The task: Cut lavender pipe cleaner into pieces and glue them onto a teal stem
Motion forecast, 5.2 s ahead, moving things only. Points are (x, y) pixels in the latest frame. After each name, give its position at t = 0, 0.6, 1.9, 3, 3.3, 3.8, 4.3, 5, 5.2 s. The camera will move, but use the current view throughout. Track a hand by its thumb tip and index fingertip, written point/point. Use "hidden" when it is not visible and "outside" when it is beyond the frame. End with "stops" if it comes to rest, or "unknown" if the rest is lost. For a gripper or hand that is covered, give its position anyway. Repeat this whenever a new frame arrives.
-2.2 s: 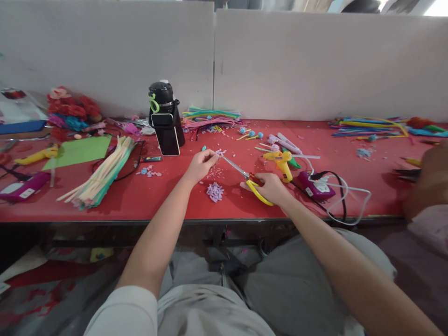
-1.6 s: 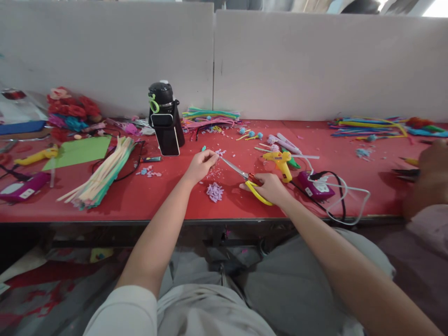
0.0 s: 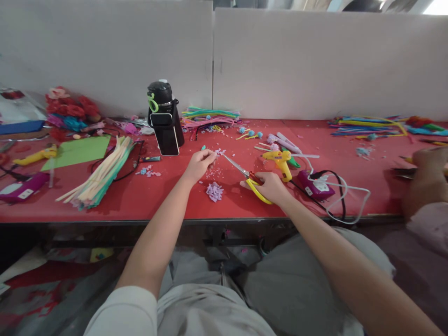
small lavender pipe cleaner piece: hidden hidden hidden hidden hidden hidden hidden (219, 182) (214, 164)
left hand: (217, 154)/(215, 161) (216, 152)/(212, 164) (219, 153)/(214, 164) (219, 155)/(214, 164) (219, 154)/(215, 162) (219, 155)/(215, 162) (217, 154)/(213, 163) (222, 179)/(219, 181) (221, 166)/(210, 175)

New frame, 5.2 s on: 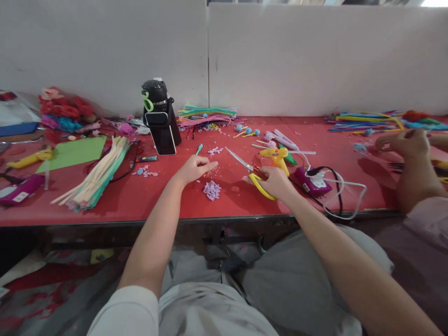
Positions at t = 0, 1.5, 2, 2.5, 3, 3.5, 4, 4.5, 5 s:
yellow-handled scissors: (253, 173) (259, 174) (251, 175) (246, 178) stops
small lavender pipe cleaner piece: (211, 163) (214, 147) (212, 150) (214, 152) stops
left hand: (218, 165)/(207, 174) (218, 149)/(211, 148) (212, 150)/(211, 157) (217, 153)/(213, 162) stops
right hand: (244, 177)/(263, 182) (253, 183)/(267, 182) (244, 181)/(261, 182) (238, 184)/(257, 185) (236, 185)/(254, 184) (237, 186)/(254, 185) (237, 185)/(256, 186) stops

